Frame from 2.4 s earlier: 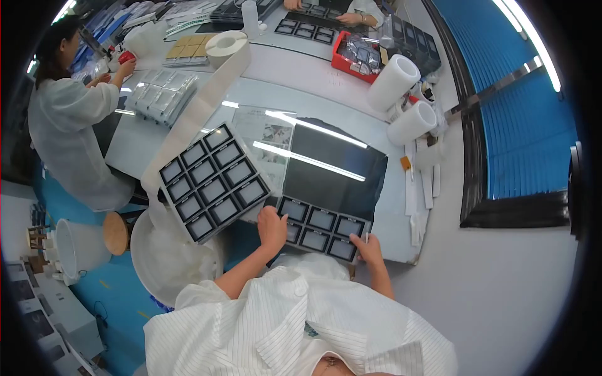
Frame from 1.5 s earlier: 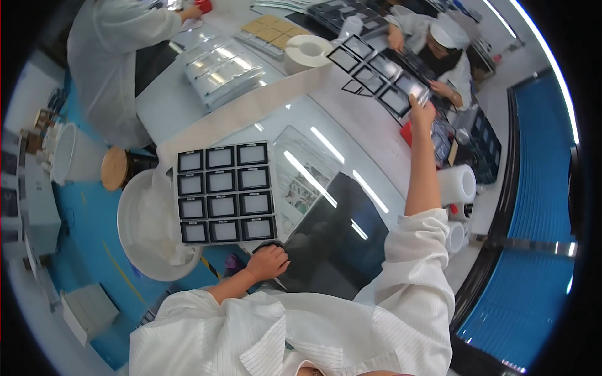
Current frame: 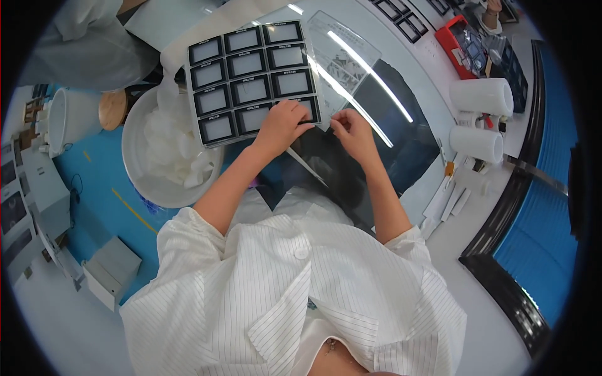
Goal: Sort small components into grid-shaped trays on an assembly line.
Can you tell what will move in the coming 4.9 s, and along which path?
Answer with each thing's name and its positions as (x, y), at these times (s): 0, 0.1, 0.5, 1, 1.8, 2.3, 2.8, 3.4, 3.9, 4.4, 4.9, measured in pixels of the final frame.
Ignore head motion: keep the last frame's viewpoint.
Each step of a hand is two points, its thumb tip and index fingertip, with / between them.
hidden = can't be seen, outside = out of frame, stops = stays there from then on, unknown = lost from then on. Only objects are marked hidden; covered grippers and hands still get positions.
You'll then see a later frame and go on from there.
sheet of twelve black frames: (251, 80) (251, 80) (250, 79) (250, 78) (251, 80) (380, 159) (394, 176) (388, 176) (383, 185) (373, 187) (373, 184)
left hand: (310, 129)/(303, 119) (303, 124)/(295, 111) (288, 134)/(262, 99) (281, 131)/(258, 101) (193, 120)/(198, 125) (352, 191)/(348, 193) (363, 210)/(360, 210) (356, 188)/(357, 181) (358, 200)/(353, 200) (336, 186)/(331, 191) (323, 191)/(325, 178)
right hand: (332, 124)/(332, 117) (329, 124)/(330, 118) (303, 131)/(319, 116) (313, 108)/(326, 99) (301, 128)/(318, 101) (371, 201)/(380, 178) (361, 221)/(380, 195) (377, 220)/(376, 209) (383, 210)/(387, 191) (378, 200)/(382, 200) (335, 209)/(338, 193)

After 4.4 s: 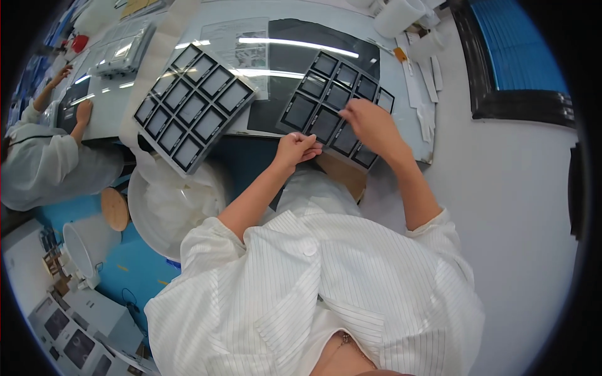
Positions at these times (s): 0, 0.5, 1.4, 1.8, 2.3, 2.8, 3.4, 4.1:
left hand: (314, 135)/(314, 142) (306, 147)/(300, 135) (293, 108)/(280, 104) (302, 115)/(291, 108) (306, 116)/(295, 105) (308, 126)/(286, 111) (302, 124)/(285, 117) (300, 129)/(288, 119)
right hand: (347, 113)/(353, 111) (323, 151)/(316, 137) (325, 119)/(323, 117) (335, 80)/(346, 63) (408, 24)/(416, 10) (409, 22)/(418, 5) (298, 130)/(303, 102) (300, 131)/(312, 99)

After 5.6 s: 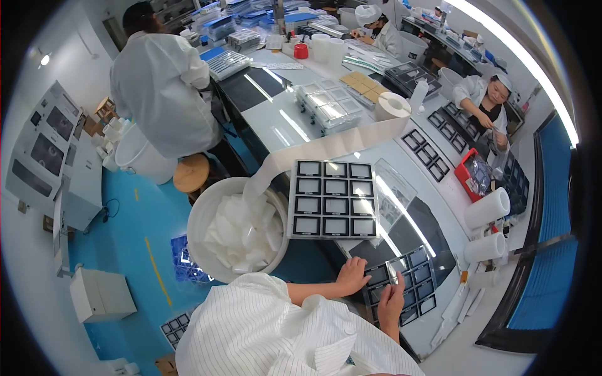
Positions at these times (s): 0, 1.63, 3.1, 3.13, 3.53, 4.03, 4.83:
sheet of twelve black frames: (401, 287) (398, 296) (385, 294) (382, 292) (395, 290) (387, 287) (391, 286)
clear plastic trim strip: hidden hidden (420, 274) (420, 276) (404, 264) (408, 259) (421, 254)
left hand: (368, 277)/(363, 265) (377, 290)/(380, 285) (373, 288)/(372, 284) (371, 288)/(369, 284) (371, 285)/(376, 264) (365, 293)/(380, 270) (373, 292)/(389, 265)
right hand: (388, 288)/(399, 273) (388, 284)/(399, 275) (426, 275)/(429, 282) (428, 272)/(432, 279) (406, 274)/(407, 278) (403, 265)/(406, 265) (420, 259)/(415, 265)

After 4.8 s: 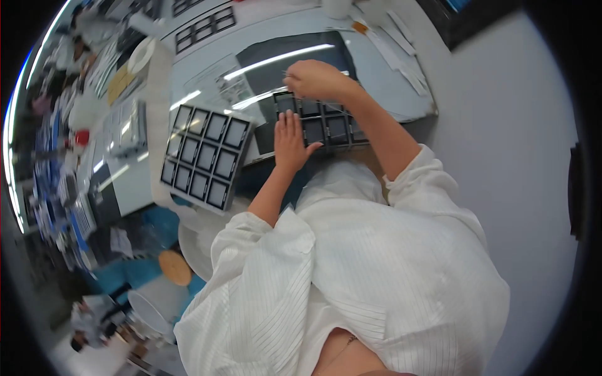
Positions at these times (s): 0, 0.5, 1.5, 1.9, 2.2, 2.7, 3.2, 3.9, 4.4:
sheet of twelve black frames: (320, 118) (322, 116) (283, 127) (295, 128) (303, 129) (318, 131) (318, 131) (323, 121) (320, 122)
clear plastic trim strip: (285, 80) (306, 43) (207, 322) (260, 337) hidden hidden hidden hidden hidden
left hand: (319, 141)/(293, 114) (325, 137)/(300, 108) (318, 125)/(288, 110) (280, 204)/(268, 200) (297, 273)/(294, 269) (205, 355)/(182, 369) (202, 312)/(156, 323) (326, 162)/(323, 155) (327, 173)/(326, 172)
right hand: (288, 83)/(298, 90) (286, 33)/(297, 38) (196, 322)/(199, 327) (259, 332)/(258, 338) (283, 296)/(278, 298) outside (381, 169)/(231, 71) (307, 95)/(311, 89) (317, 73)/(321, 75)

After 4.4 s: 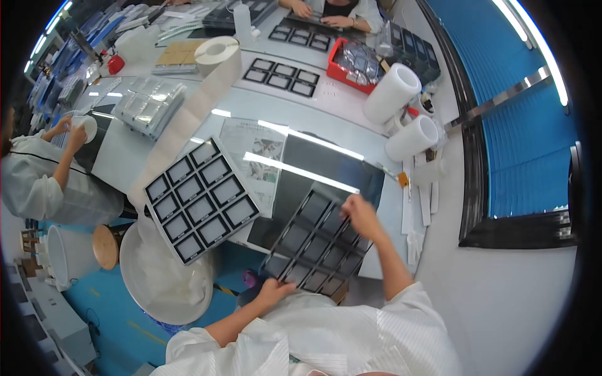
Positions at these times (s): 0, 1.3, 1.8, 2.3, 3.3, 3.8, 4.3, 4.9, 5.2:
sheet of twelve black frames: (318, 244) (334, 142) (327, 136) stops
sheet of twelve black frames: (200, 199) (200, 199) (199, 200) (196, 201) (194, 197) (332, 239) (338, 252) (342, 254) (342, 256)
left hand: (293, 286)/(292, 284) (265, 178)/(258, 166) (149, 184)/(149, 184) (138, 178)/(137, 179) (194, 279)/(205, 281) (296, 280)/(300, 279) (313, 280)/(318, 281) (312, 266)/(314, 266) (314, 265)/(316, 266)
right hand: (347, 204)/(348, 207) (374, 138)/(380, 138) (245, 195)/(254, 177) (248, 191)/(259, 180) (254, 178)/(251, 175) (378, 200)/(373, 196) (307, 285)/(322, 258) (321, 275)/(319, 258) (318, 274)/(319, 256)

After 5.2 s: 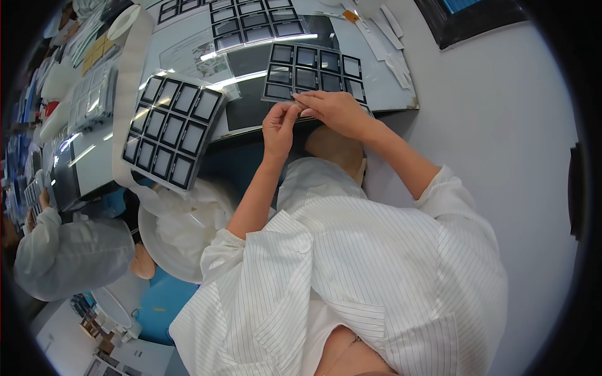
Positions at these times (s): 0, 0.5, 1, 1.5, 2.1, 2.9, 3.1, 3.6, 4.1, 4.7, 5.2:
sheet of twelve black frames: (315, 79) (313, 79) (312, 93) (307, 90) (313, 91) (308, 95) (309, 95) (309, 92) (305, 92) (308, 102) (298, 96)
clear plastic trim strip: hidden hidden hidden hidden hidden hidden hidden hidden hidden (297, 88) (305, 129)
left hand: (296, 108)/(301, 110) (293, 108)/(294, 109) (290, 133)/(291, 134) (280, 136)/(271, 128) (298, 108)/(299, 103) (292, 110)/(298, 102) (292, 111)/(297, 103) (303, 117)/(304, 110) (300, 119)/(300, 114) (292, 126)/(292, 123) (283, 119)/(261, 103)
right hand: (306, 115)/(296, 98) (306, 111)/(296, 99) (312, 100)/(305, 94) (312, 130)/(301, 115) (321, 113)/(305, 103) (315, 92)/(303, 89) (310, 96)/(299, 94) (298, 114)/(302, 97) (308, 110)/(307, 108) (296, 88)/(303, 90) (285, 107)/(292, 107)

